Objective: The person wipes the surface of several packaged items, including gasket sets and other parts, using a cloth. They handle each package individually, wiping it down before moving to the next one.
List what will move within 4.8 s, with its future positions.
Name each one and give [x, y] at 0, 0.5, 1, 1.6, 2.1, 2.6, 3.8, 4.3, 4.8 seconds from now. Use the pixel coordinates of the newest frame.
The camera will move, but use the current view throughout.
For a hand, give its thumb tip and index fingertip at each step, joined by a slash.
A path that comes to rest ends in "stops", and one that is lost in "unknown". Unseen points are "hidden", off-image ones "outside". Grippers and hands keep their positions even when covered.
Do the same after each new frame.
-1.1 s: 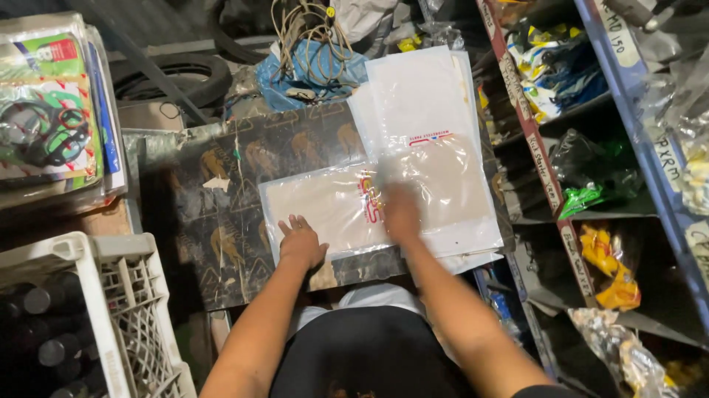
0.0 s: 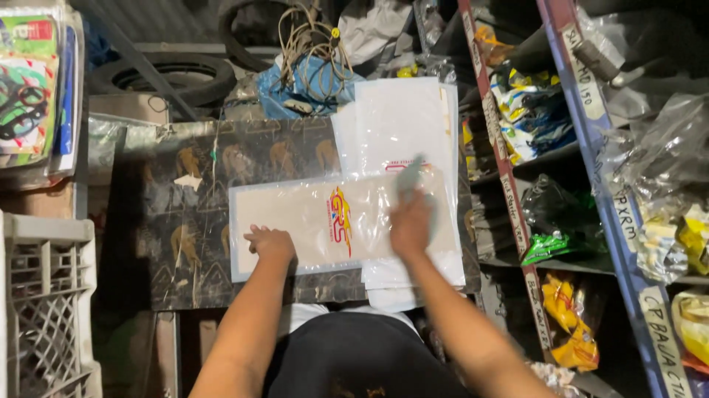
gasket set in clear plastic package: [338, 221] [340, 219] [349, 223] [349, 216] [349, 212] [365, 186] [372, 237] [374, 238] [379, 238]
grey-green wiping cloth: [411, 179] [432, 184] [442, 198] [449, 197] [461, 200] [481, 216] [451, 194] [383, 196] [316, 229]
left hand: [280, 246]/[277, 238] [289, 255]/[263, 227] [268, 238]/[231, 238] [262, 225]/[251, 224] [262, 225]/[253, 218] [224, 213]/[217, 199] [314, 280]/[300, 233] [325, 281]/[301, 227] [326, 282]/[302, 229]
right hand: [394, 211]/[403, 191] [412, 216]/[425, 197] [420, 220]/[432, 205] [417, 220]/[438, 209] [449, 214]/[453, 209] [476, 218]/[482, 216] [431, 215]/[449, 197] [382, 219]/[379, 198] [319, 256]/[315, 228]

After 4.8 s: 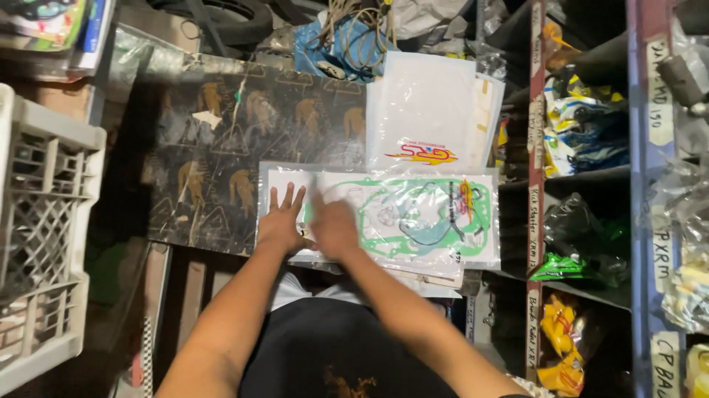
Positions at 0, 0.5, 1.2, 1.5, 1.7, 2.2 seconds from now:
gasket set in clear plastic package: [379, 216] [380, 214] [374, 212] [380, 210] [376, 208] [370, 202]
grey-green wiping cloth: [316, 193] [430, 164] [393, 190] [341, 206] [310, 216] hidden
left hand: [316, 249]/[302, 190] [284, 247]/[297, 193] [284, 230]/[297, 197] [296, 197]/[289, 194] [292, 205]/[292, 188] [292, 216]/[292, 199]
right hand: [314, 221]/[315, 192] [411, 186]/[424, 173] [372, 216]/[385, 201] [245, 254]/[252, 258] [297, 239]/[303, 220] [272, 248]/[279, 229]

